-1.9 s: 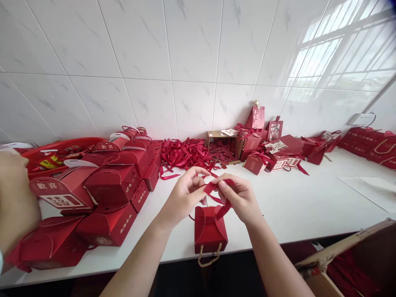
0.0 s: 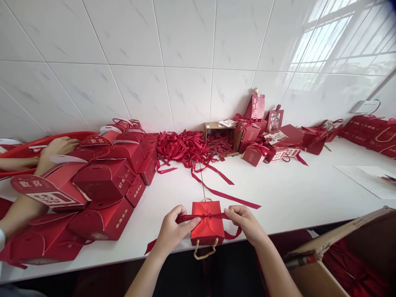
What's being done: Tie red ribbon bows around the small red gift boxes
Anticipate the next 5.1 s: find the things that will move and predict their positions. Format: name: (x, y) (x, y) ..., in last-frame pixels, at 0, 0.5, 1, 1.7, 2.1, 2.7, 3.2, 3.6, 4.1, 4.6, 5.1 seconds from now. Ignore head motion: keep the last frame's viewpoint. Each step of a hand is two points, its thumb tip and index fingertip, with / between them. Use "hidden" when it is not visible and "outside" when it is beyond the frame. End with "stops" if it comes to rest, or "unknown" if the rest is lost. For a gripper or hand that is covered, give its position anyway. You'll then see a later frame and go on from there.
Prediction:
red gift box with gold rope handles: (207, 224) (212, 224) (209, 224) (202, 226) (201, 231) (202, 229) (202, 228) (202, 226) (200, 228) (199, 233) (197, 231)
red satin ribbon: (207, 216) (214, 213) (207, 211) (199, 214) (206, 208) (203, 211) (204, 211) (205, 209) (205, 216) (206, 221) (204, 220)
left hand: (197, 215)/(182, 221) (212, 216)/(210, 207) (201, 214)/(201, 203) (193, 207)/(183, 224) (208, 197)/(212, 200) (200, 214)/(197, 218) (196, 215)/(195, 219) (198, 213)/(196, 212) (195, 214)/(199, 217) (196, 214)/(200, 218) (194, 217)/(198, 220)
right hand: (226, 207)/(239, 220) (232, 213)/(231, 228) (212, 209)/(206, 212) (206, 210)/(204, 214) (204, 217)/(204, 224) (208, 210)/(213, 213) (206, 215)/(203, 219) (207, 212)/(202, 221) (214, 218)/(211, 217) (209, 229)/(208, 216) (208, 219)/(203, 215)

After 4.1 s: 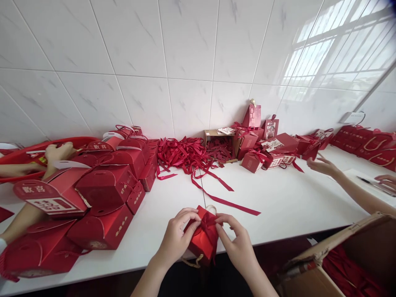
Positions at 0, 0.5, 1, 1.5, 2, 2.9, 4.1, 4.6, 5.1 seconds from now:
red satin ribbon: (208, 222) (209, 227) (206, 226) (203, 227) (201, 229) stops
left hand: (198, 220)/(202, 224) (199, 220)/(203, 225) (198, 223)/(201, 226) (193, 221)/(197, 225) (193, 224)/(193, 225) (198, 224)/(192, 227) (204, 228)/(203, 224) (203, 221)/(202, 224) (202, 227)/(199, 230)
right hand: (217, 224)/(213, 223) (212, 235)/(211, 223) (211, 225)/(206, 221) (217, 225)/(207, 226) (212, 236)/(195, 237) (215, 236)/(197, 241) (219, 220)/(224, 222) (215, 218)/(213, 223) (218, 216)/(218, 222)

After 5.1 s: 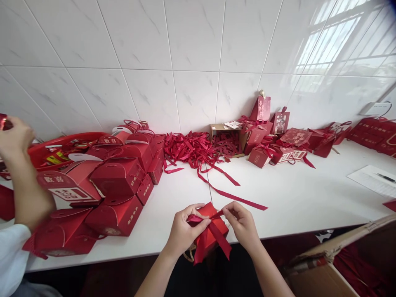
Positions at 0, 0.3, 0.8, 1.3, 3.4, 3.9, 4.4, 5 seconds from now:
red gift box with gold rope handles: (209, 229) (211, 228) (212, 230) (261, 190) (384, 192) stops
red satin ribbon: (209, 221) (210, 219) (212, 219) (268, 184) hidden hidden hidden hidden
red gift box with red cord handles: (117, 180) (117, 180) (117, 180) (117, 180) (185, 207) (209, 223) (212, 221) (214, 221)
red satin ribbon: (230, 196) (230, 196) (230, 196) (230, 196) hidden (229, 214) (230, 217) (229, 212)
left hand: (209, 218)/(206, 221) (210, 218)/(206, 223) (204, 213)/(203, 219) (199, 236)/(192, 211) (176, 222)/(165, 194) (203, 241)/(206, 203) (211, 218)/(215, 209) (211, 212)/(216, 207)
right hand: (224, 208)/(224, 214) (225, 208)/(226, 216) (226, 262)/(237, 213) (255, 204)/(293, 197) unknown

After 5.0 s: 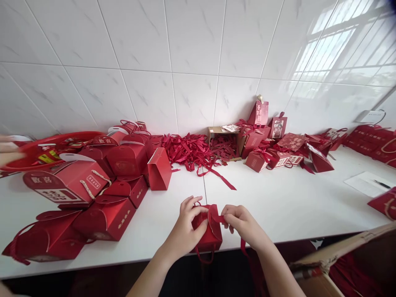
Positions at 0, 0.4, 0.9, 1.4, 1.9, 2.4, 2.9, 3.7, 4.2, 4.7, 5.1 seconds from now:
red gift box with red cord handles: (207, 228) (207, 227) (204, 228) (203, 228) (199, 235) (200, 232) (202, 231) (203, 227) stops
red satin ribbon: (222, 219) (220, 219) (230, 234) (248, 227) (194, 221) (192, 221) (188, 217) (205, 221) (204, 217) stops
left hand: (205, 219)/(211, 213) (204, 218)/(210, 216) (199, 212)/(202, 219) (194, 230)/(194, 216) (182, 222)/(181, 218) (185, 225)/(184, 220) (184, 211)/(183, 218) (192, 214)/(189, 222) (187, 210)/(173, 222) (168, 219)/(164, 224) (180, 227)/(180, 218)
right hand: (226, 219)/(229, 230) (224, 218)/(227, 228) (215, 208)/(213, 204) (290, 229)/(273, 238) (196, 214)/(199, 230) (193, 213)/(196, 230) (196, 209)/(194, 216) (218, 227)/(226, 237) (231, 211)/(240, 223) (230, 229)/(235, 230) (232, 230)/(223, 232)

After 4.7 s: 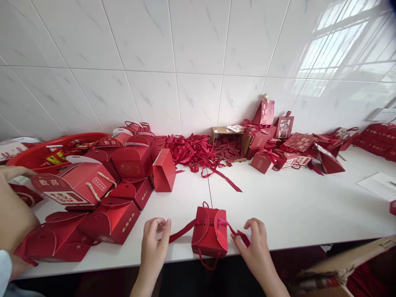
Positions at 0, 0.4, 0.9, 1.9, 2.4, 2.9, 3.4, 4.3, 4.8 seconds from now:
red gift box with red cord handles: (210, 231) (210, 231) (210, 231) (212, 250) (212, 251) (211, 246) (210, 231) (219, 239) (216, 246)
red satin ribbon: (211, 222) (211, 220) (211, 218) (226, 194) (213, 183) (211, 184) (210, 219) (217, 227) (213, 231)
left hand: (174, 221)/(170, 226) (186, 230)/(186, 220) (165, 216)/(168, 210) (204, 171)/(207, 179) (216, 194)/(209, 173) (200, 188)/(198, 169) (157, 228)/(157, 223) (198, 222)/(195, 233) (212, 233)/(220, 234)
right hand: (238, 233)/(243, 233) (241, 234)/(230, 235) (257, 220)/(254, 217) (237, 174)/(230, 181) (218, 196)/(211, 193) (232, 196)/(221, 194) (268, 222)/(270, 217) (239, 228)/(246, 242) (222, 231)/(224, 243)

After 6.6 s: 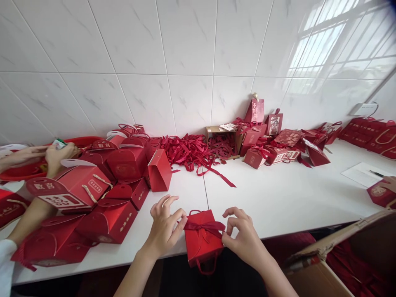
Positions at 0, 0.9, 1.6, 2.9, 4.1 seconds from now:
red gift box with red cord handles: (203, 237) (303, 162) stops
red satin ribbon: (204, 227) (309, 152) stops
tapered red gift box with window: (160, 171) (160, 171) (160, 171) (201, 215) (202, 175)
left hand: (183, 219)/(184, 222) (185, 223)/(181, 204) (164, 165)/(133, 156) (194, 211)/(189, 197) (200, 157)/(199, 158)
right hand: (227, 236)/(232, 240) (243, 214)/(252, 204) (242, 214)/(249, 205) (214, 205)/(208, 203) (221, 141)/(222, 139)

